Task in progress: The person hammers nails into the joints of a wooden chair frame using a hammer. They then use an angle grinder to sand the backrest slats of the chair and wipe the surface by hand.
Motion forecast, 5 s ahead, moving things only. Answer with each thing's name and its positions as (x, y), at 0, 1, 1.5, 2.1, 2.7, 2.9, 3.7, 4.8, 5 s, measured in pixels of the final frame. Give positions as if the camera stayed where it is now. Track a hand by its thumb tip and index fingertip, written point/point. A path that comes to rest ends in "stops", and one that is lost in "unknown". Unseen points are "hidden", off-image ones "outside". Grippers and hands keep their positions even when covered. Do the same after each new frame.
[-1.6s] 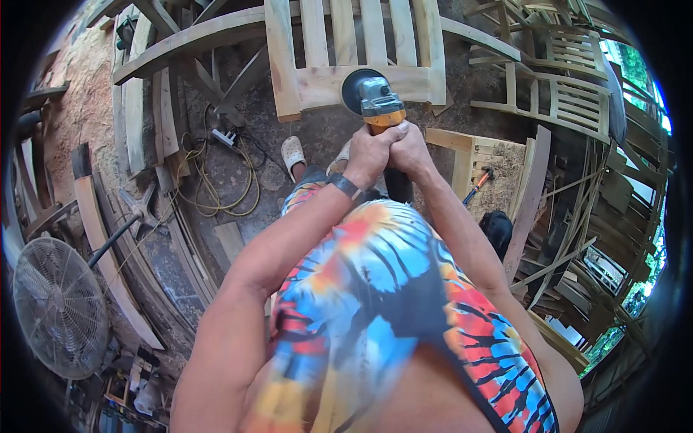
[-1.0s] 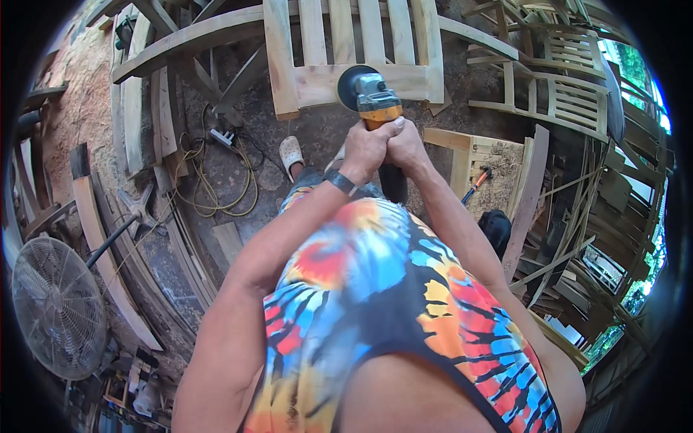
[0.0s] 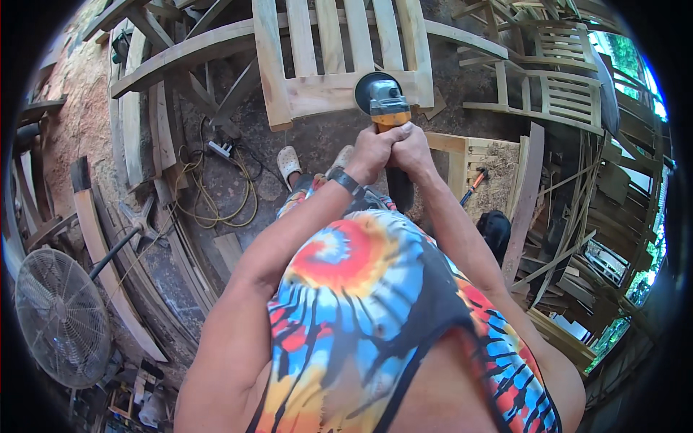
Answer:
orange and black angle grinder: (391, 119) (389, 117) (367, 119) (364, 120) (426, 127) (448, 145) (445, 161) (339, 123) (361, 126)
left hand: (403, 123)/(400, 121) (404, 120)/(402, 118) (383, 118)/(378, 120) (380, 122)/(374, 124) (425, 134)/(420, 134) (365, 149)/(347, 108) (362, 126)/(365, 93) (361, 124)/(356, 125) (381, 128)/(379, 131)
right hand: (380, 139)/(383, 131) (380, 134)/(383, 125) (360, 138)/(362, 131) (357, 140)/(357, 133) (411, 139)/(414, 134) (427, 146)/(431, 143) (427, 163)/(429, 158) (336, 143)/(334, 136) (355, 146)/(356, 136)

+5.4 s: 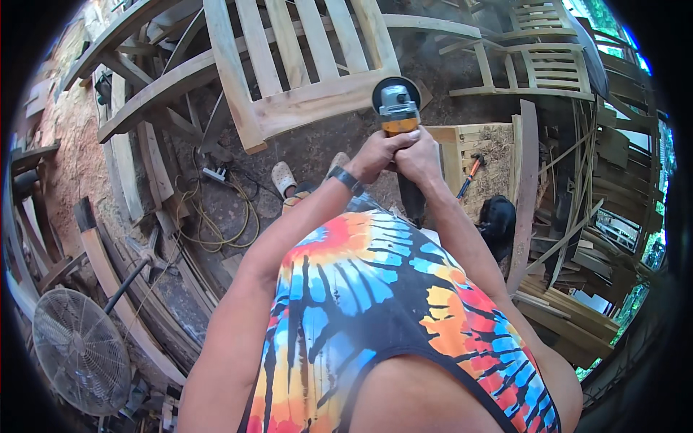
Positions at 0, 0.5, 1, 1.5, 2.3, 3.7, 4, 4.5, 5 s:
orange and black angle grinder: (401, 127) (347, 130) (385, 121) (353, 129) (358, 124) (417, 141) (435, 156) (429, 158) (372, 144)
left hand: (414, 129)/(416, 131) (366, 132)/(369, 137) (399, 125)/(400, 126) (372, 128)/(373, 132) (376, 121)/(377, 126) (305, 144)/(277, 107) (310, 130)/(301, 98) (290, 137)/(290, 104) (350, 166)/(346, 167)
right hand: (397, 140)/(402, 131) (349, 150)/(348, 142) (380, 140)/(381, 131) (352, 147)/(356, 138) (354, 142)/(356, 135) (394, 151)/(399, 143) (416, 163)/(418, 157) (409, 169)/(410, 162) (357, 165)/(359, 152)

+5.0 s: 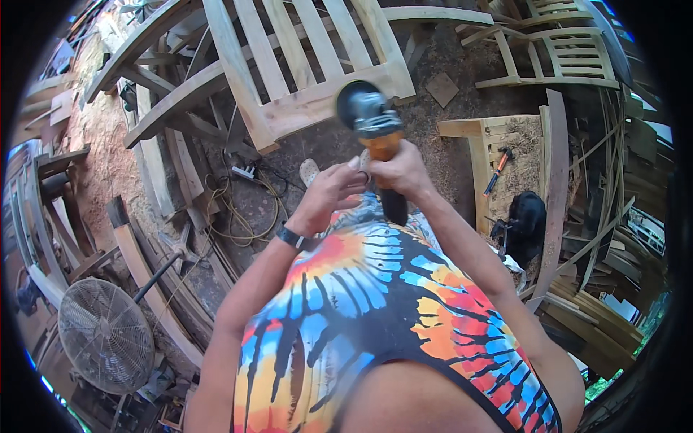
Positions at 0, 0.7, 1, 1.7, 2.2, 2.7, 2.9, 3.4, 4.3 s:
orange and black angle grinder: (380, 140) (351, 129) (402, 113) (344, 130) (356, 131) (349, 119) (404, 108) (313, 123) (359, 120)
left hand: (357, 163)/(357, 163) (368, 128)/(370, 127) (415, 117)/(419, 119) (362, 129)/(365, 129) (370, 130)/(370, 131) (366, 117)/(370, 121) (414, 110)/(419, 111) (331, 119)/(331, 124) (379, 120)/(376, 123)
right hand: (365, 161)/(369, 148) (354, 146)/(358, 129) (398, 131)/(407, 117) (348, 145)/(351, 129) (350, 149)/(353, 133) (351, 135)/(356, 119) (400, 126)/(409, 112) (312, 144)/(313, 135) (352, 141)/(353, 131)

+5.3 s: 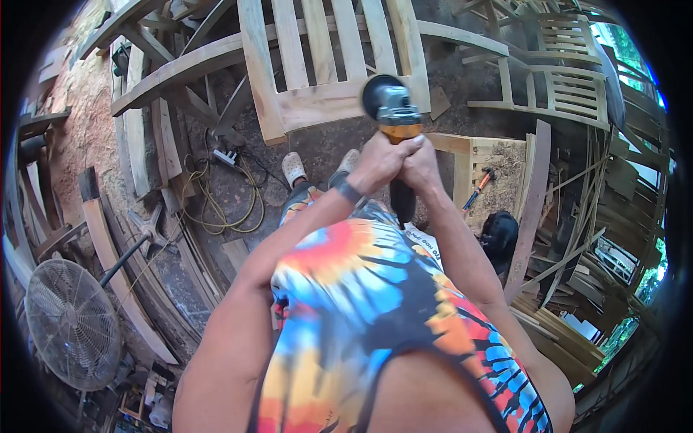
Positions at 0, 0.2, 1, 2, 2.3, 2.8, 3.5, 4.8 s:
orange and black angle grinder: (401, 131) (350, 142) (408, 132) (462, 150) (470, 195) (473, 192) (468, 196) (483, 188)
left hand: (417, 137)/(414, 136) (374, 145)/(365, 143) (420, 138)/(422, 138) (462, 150)/(458, 148) (329, 154)/(309, 111) (341, 132)/(336, 95) (321, 128)/(326, 92) (348, 114)/(346, 80)
right hand: (386, 150)/(393, 138) (343, 162)/(344, 145) (393, 148)/(407, 136) (449, 152)/(455, 151) (458, 190)/(457, 187) (462, 190)/(458, 186) (459, 192)/(455, 188) (471, 191)/(467, 186)

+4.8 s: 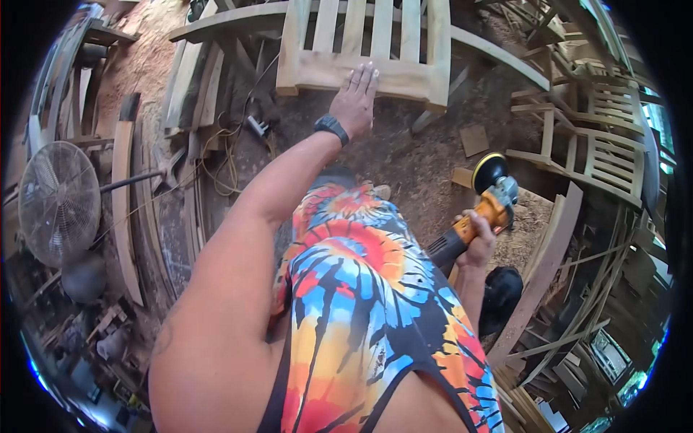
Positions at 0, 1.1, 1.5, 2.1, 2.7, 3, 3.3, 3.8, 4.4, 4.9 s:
orange and black angle grinder: (487, 211) (411, 126) (397, 112) (375, 114) (375, 117) (374, 117) (371, 117) (382, 116) (371, 111) (358, 111)
left hand: (365, 103)/(369, 69) (421, 130)/(421, 134) (406, 116)/(410, 122) (382, 117)/(388, 123) (381, 121)/(387, 126) (380, 121)/(385, 126) (379, 121)/(385, 125) (389, 120)/(394, 124) (379, 114)/(384, 119) (368, 114)/(373, 119)
right hand: (472, 210)/(471, 205) (396, 144)/(401, 133) (387, 128)/(392, 117) (364, 128)/(372, 118) (362, 129)/(372, 120) (361, 130)/(370, 120) (361, 130)/(369, 119) (371, 129)/(380, 118) (360, 126)/(369, 117) (349, 123)/(358, 112)

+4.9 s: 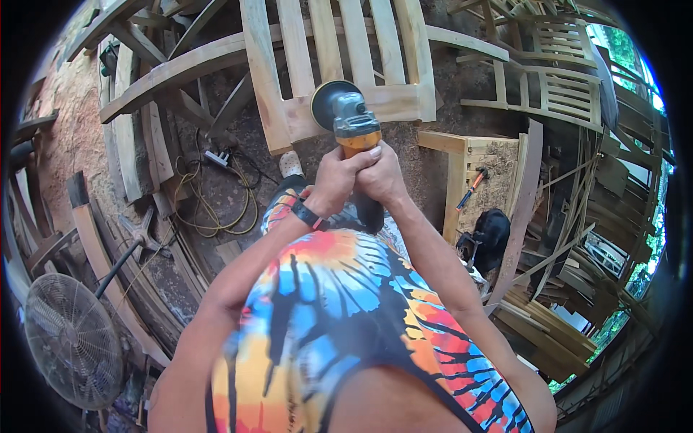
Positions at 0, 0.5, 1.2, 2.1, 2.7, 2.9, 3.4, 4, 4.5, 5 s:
orange and black angle grinder: (358, 142) (387, 138) (397, 134) (397, 137) (398, 141) (404, 142) (366, 145) (450, 179) (450, 181) (370, 139)
left hand: (374, 147)/(372, 144) (397, 146)/(398, 144) (406, 140)/(409, 139) (410, 144)/(409, 141) (410, 147)/(411, 144) (416, 149)/(414, 144) (383, 148)/(377, 142) (341, 148)/(323, 106) (354, 126)/(362, 94) (348, 173)/(323, 162)
right hand: (354, 158)/(356, 140) (381, 152)/(387, 136) (390, 148)/(397, 134) (388, 149)/(395, 136) (394, 155)/(400, 142) (396, 155)/(403, 142) (362, 160)/(367, 141) (430, 178)/(436, 176) (431, 181)/(435, 176) (357, 158)/(361, 144)

